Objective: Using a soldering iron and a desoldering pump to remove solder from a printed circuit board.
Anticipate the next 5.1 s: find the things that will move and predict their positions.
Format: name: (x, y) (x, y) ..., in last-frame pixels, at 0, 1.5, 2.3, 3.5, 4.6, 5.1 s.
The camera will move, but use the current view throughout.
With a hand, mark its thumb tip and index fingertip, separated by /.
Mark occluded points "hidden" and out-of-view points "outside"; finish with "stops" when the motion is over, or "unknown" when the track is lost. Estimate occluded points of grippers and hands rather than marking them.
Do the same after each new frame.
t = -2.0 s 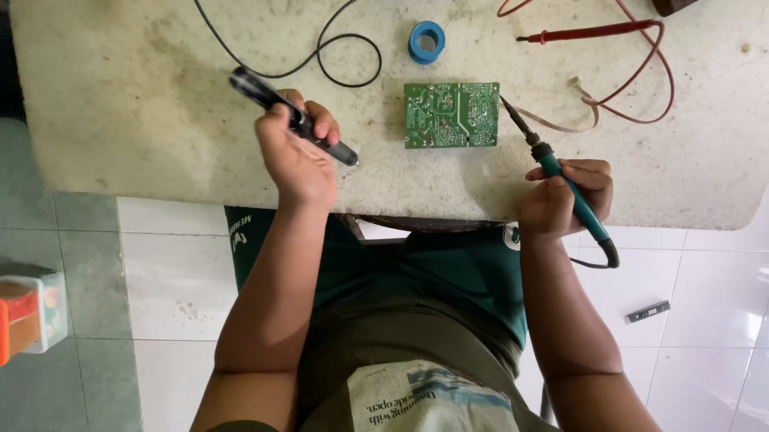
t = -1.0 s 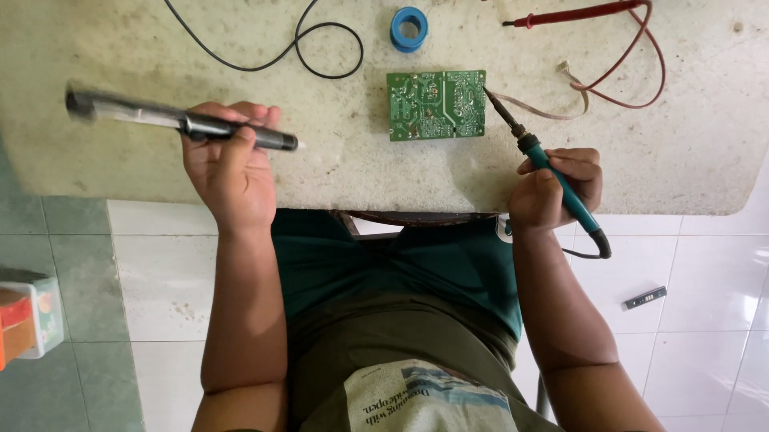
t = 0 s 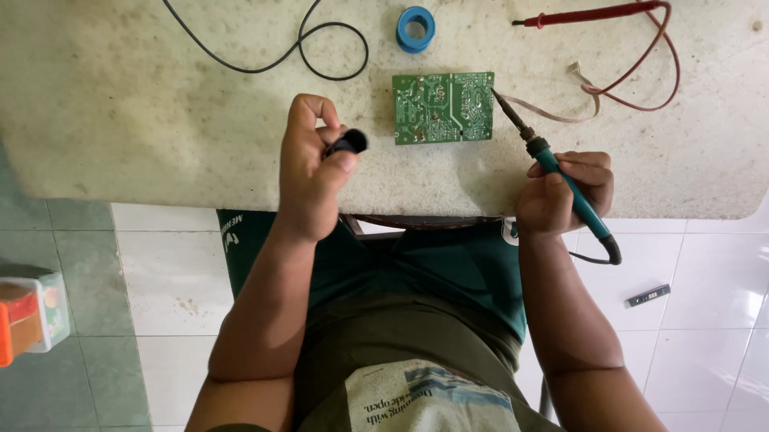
black desoldering pump: (344, 145) (230, 161) (232, 171) (222, 158) (363, 96) (359, 97)
teal soldering iron: (555, 172) (554, 172) (553, 171) (556, 174) (547, 184) (517, 200)
left hand: (356, 156)/(340, 130) (207, 161)/(233, 141) (234, 163)/(236, 151) (241, 158)/(229, 140) (371, 101)/(369, 85) (365, 102)/(364, 85)
right hand: (555, 174)/(561, 173) (554, 175)/(561, 176) (553, 174)/(560, 175) (558, 179)/(562, 179) (552, 189)/(552, 187) (515, 199)/(519, 206)

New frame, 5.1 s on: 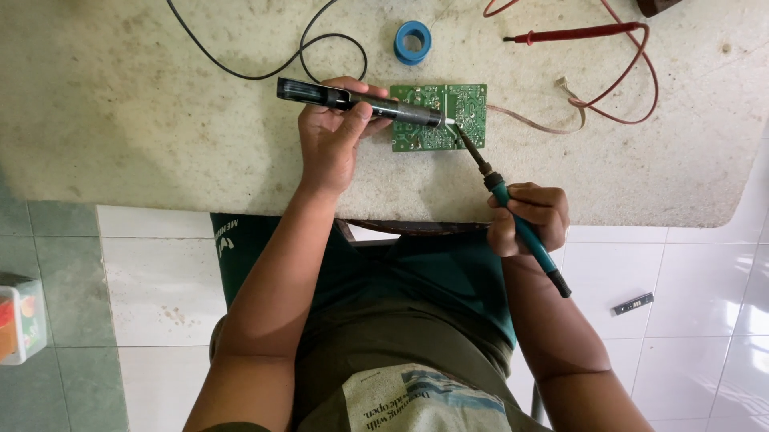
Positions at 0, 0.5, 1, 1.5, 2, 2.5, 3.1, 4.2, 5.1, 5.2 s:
black desoldering pump: (361, 104) (361, 105) (365, 108) (365, 108) (325, 122) (295, 166) (370, 197) (331, 162) (275, 98) (284, 86)
teal soldering iron: (509, 205) (505, 204) (506, 205) (508, 205) (534, 188) (537, 188) (536, 186) (536, 186) (528, 168) (508, 166)
left hand: (367, 109)/(365, 93) (370, 111)/(369, 94) (373, 115)/(372, 96) (366, 110)/(367, 97) (304, 110)/(313, 101) (216, 183)/(315, 186) (379, 206)/(388, 204) (366, 166)/(369, 153) (265, 95)/(268, 79) (271, 83)/(274, 66)
right hand: (508, 204)/(511, 211) (505, 205)/(507, 213) (507, 205)/(508, 212) (509, 203)/(511, 210) (531, 189)/(537, 190) (535, 190)/(540, 191) (536, 187)/(542, 189) (534, 188)/(539, 190) (534, 179)/(539, 173) (510, 173)/(517, 166)

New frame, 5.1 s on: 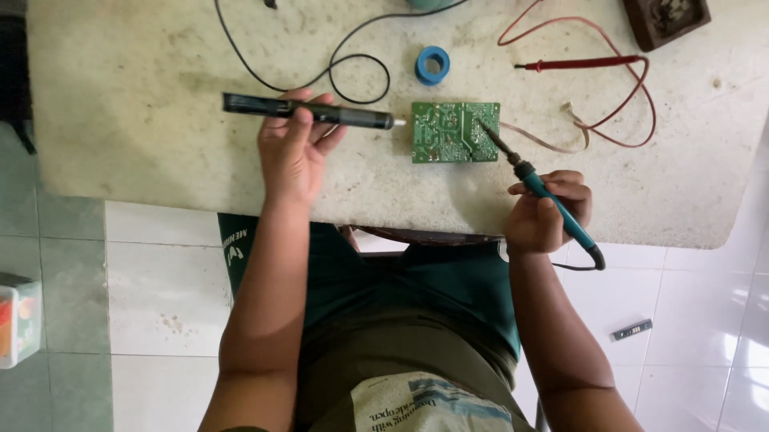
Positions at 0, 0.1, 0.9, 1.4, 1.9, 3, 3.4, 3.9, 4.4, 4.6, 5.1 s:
black desoldering pump: (310, 112) (319, 101) (325, 98) (323, 102) (327, 104) (324, 106) (324, 107) (323, 108) (323, 109) (324, 109) (313, 110)
teal soldering iron: (540, 188) (521, 186) (499, 190) (495, 182) stops
left hand: (303, 108)/(305, 94) (309, 98)/(312, 83) (310, 94)/(315, 86) (316, 97)/(316, 87) (324, 99)/(321, 91) (322, 100)/(322, 92) (325, 101)/(322, 93) (324, 107)/(324, 97) (323, 106)/(324, 99) (325, 107)/(324, 98) (317, 106)/(320, 101)
right hand: (545, 199)/(550, 194) (522, 192)/(530, 186) (498, 192)/(504, 190) (494, 184)/(500, 184) (492, 185)/(498, 183) (494, 185)/(499, 183) (494, 186)/(501, 182) (493, 191)/(493, 185) stops

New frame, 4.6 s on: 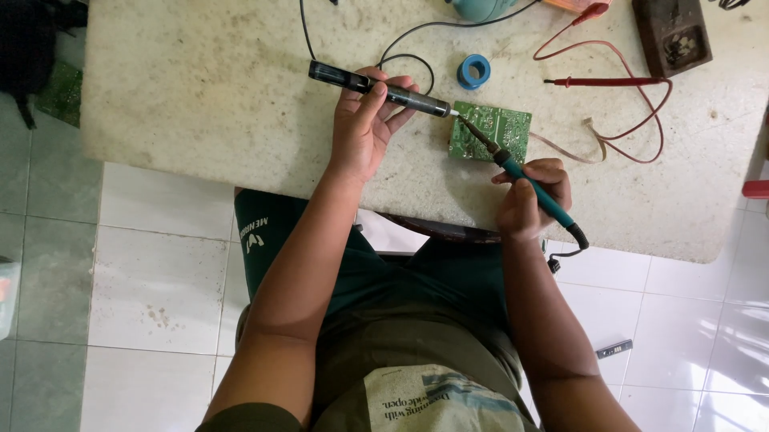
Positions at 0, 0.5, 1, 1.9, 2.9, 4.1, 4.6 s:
black desoldering pump: (381, 90) (372, 89) (359, 91) (355, 139) (404, 134) (343, 137) (386, 109)
left hand: (384, 88)/(382, 80) (377, 86)/(378, 82) (365, 85)/(369, 80) (295, 127)/(367, 160) (410, 146)/(402, 124) (338, 131)/(339, 122) (375, 100)/(377, 93)
right hand: (523, 182)/(524, 176) (522, 182)/(525, 176) (526, 184)/(529, 177) (524, 185)/(529, 181) (526, 183)/(531, 181) (530, 187)/(535, 184) (532, 177)/(541, 181)

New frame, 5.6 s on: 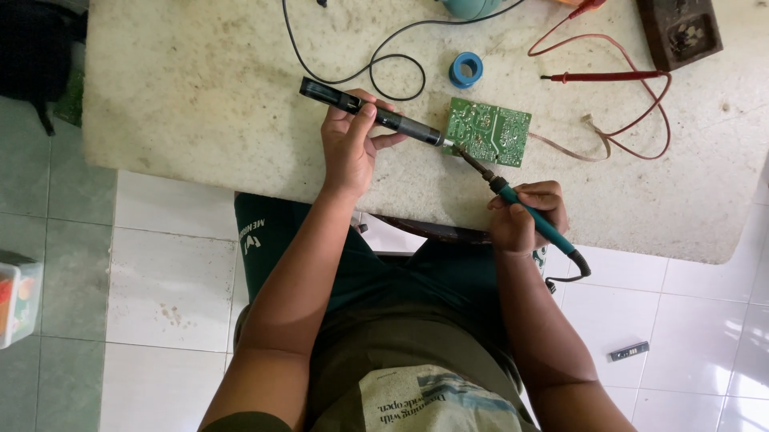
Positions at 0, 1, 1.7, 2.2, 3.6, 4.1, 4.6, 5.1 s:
black desoldering pump: (374, 113) (368, 117) (346, 111) (333, 126) (358, 138) (318, 129) (371, 106) (366, 121)
left hand: (370, 104)/(367, 102) (367, 109)/(366, 108) (339, 101)/(348, 101) (254, 110)/(340, 128) (356, 141)/(377, 144) (331, 130)/(324, 122) (364, 101)/(361, 96) (367, 114)/(361, 108)

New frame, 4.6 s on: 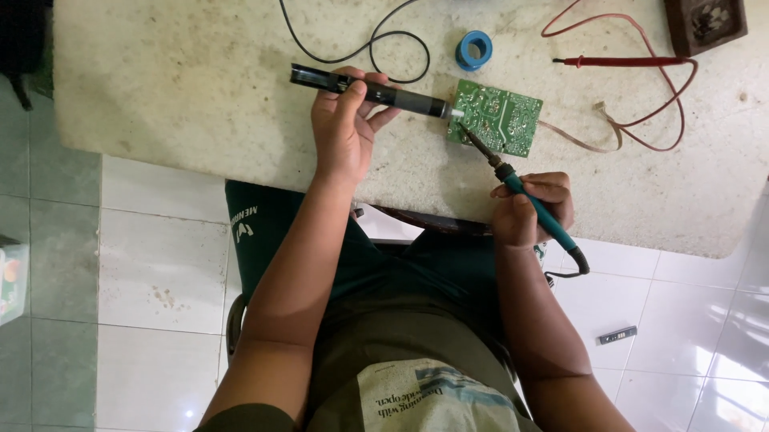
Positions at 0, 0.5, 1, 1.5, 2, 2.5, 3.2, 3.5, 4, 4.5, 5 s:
black desoldering pump: (371, 91) (365, 107) (369, 106) (369, 106) (364, 108) (340, 131) (387, 170) (384, 143) (338, 133) (354, 95) (379, 84)
teal soldering iron: (523, 193) (522, 191) (521, 190) (521, 190) (521, 191) (524, 192) (522, 191) (524, 191) (554, 176) (541, 178) (532, 177)
left hand: (363, 85)/(360, 79) (367, 99)/(360, 93) (373, 100)/(364, 93) (372, 103)/(366, 93) (367, 103)/(362, 95) (284, 144)/(358, 150) (395, 187)/(401, 149) (397, 152)/(391, 136) (367, 134)/(366, 119) (363, 96)/(369, 85) (383, 80)/(397, 78)
right hand: (524, 193)/(525, 191) (519, 193)/(524, 190) (519, 191)/(523, 190) (519, 191)/(523, 189) (520, 189)/(523, 189) (521, 195)/(525, 192) (521, 194)/(525, 189) (522, 194)/(527, 191) (555, 179)/(560, 178) (546, 185)/(544, 177) (536, 180)/(537, 182)

